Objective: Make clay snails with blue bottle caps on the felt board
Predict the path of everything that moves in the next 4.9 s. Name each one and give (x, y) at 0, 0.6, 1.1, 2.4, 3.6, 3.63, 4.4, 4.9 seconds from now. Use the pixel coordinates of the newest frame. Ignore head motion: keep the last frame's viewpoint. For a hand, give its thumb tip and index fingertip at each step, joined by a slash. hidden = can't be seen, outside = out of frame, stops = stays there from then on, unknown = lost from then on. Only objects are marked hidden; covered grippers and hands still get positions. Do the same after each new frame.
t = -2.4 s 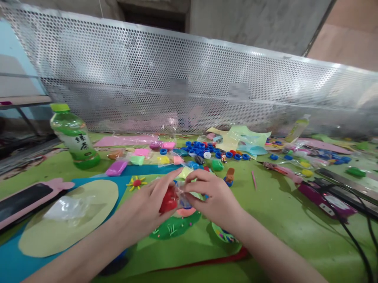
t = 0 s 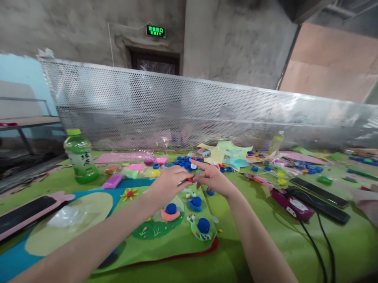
small red clay strip: (191, 180) hidden hidden (195, 179) (211, 173) (211, 174) (213, 175) (214, 180)
left hand: (192, 182)/(195, 180) (197, 177)/(201, 175) (205, 177)/(203, 181) (195, 182)/(191, 180) (210, 175)/(211, 175) (210, 175)/(211, 175) (213, 176)/(210, 177) (215, 181)/(212, 182)
right hand: (193, 181)/(189, 160) (208, 157)/(199, 158) (209, 155)/(197, 159) (192, 183)/(195, 188) (212, 174)/(211, 177) (211, 174)/(211, 177) (215, 176)/(216, 180) (214, 179)/(217, 184)

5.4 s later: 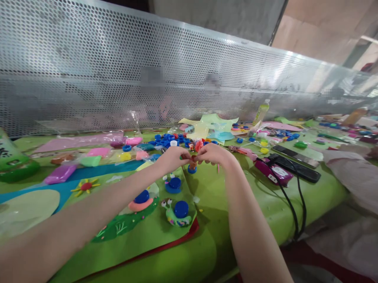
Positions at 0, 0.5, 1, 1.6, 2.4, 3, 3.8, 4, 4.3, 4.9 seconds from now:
left hand: (193, 160)/(190, 161) (191, 159)/(187, 160) (193, 163)/(195, 156) (191, 162)/(193, 158) (192, 161)/(188, 158) (190, 162)/(188, 159) (192, 163)/(189, 163) (192, 161)/(189, 161) (192, 161)/(190, 161) (192, 163)/(192, 152)

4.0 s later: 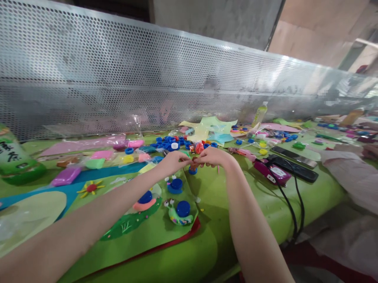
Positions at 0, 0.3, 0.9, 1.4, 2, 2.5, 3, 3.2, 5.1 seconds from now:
small red clay strip: (194, 163) (194, 163) (197, 158) (190, 148) (117, 241) (116, 244) (123, 239) (121, 239) (124, 234)
brown clay figure on blue bottle cap: (193, 167) (193, 167) (193, 165) (181, 156) (120, 241) (122, 242) stops
left hand: (193, 162)/(190, 163) (193, 163)/(191, 162) (193, 164)/(193, 154) (187, 162)/(182, 142) (124, 250)/(123, 211) (104, 249)/(107, 247) (106, 247)/(111, 246) (104, 248)/(110, 245) (97, 249)/(97, 228)
right hand: (194, 161)/(202, 168) (197, 162)/(200, 166) (199, 156)/(201, 161) (193, 147)/(191, 146) (125, 233)/(124, 237) (126, 239)/(123, 239) (135, 233)/(133, 232) (136, 232)/(133, 234) (139, 236)/(135, 242)

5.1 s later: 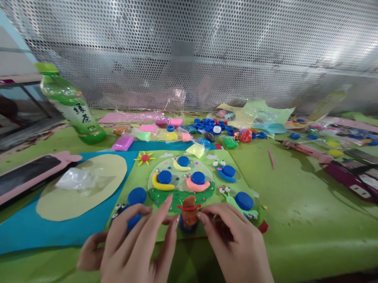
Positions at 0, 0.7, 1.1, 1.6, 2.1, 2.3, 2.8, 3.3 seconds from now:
left hand: (170, 218)/(169, 197) (184, 213)/(186, 181) (186, 209)/(188, 182) (185, 208)/(189, 181) (188, 206)/(190, 184) (184, 208)/(185, 186) (176, 209)/(176, 189) unknown
right hand: (206, 215)/(201, 220) (203, 208)/(197, 214) (207, 210)/(199, 219) (208, 215)/(199, 226) (206, 220)/(195, 221) (202, 221)/(194, 217) (200, 213)/(194, 216) (201, 216)/(194, 215)

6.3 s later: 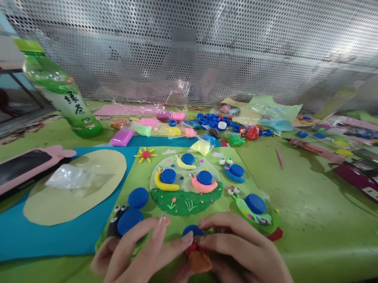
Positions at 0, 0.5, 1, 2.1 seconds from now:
small red clay strip: (194, 249) (196, 248) (194, 240) (200, 224)
brown clay figure on blue bottle cap: (196, 252) (197, 252) (195, 242) (200, 231)
right hand: (210, 252)/(198, 245) (209, 250)/(203, 246) (212, 238)/(201, 234) (229, 223)/(209, 209)

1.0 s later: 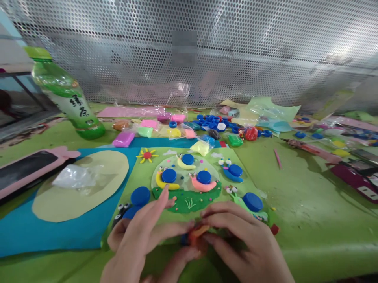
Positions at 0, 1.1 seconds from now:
small red clay strip: (194, 236) (199, 221)
brown clay figure on blue bottle cap: (195, 237) (199, 227)
right hand: (211, 234)/(200, 230) (226, 219)/(208, 207)

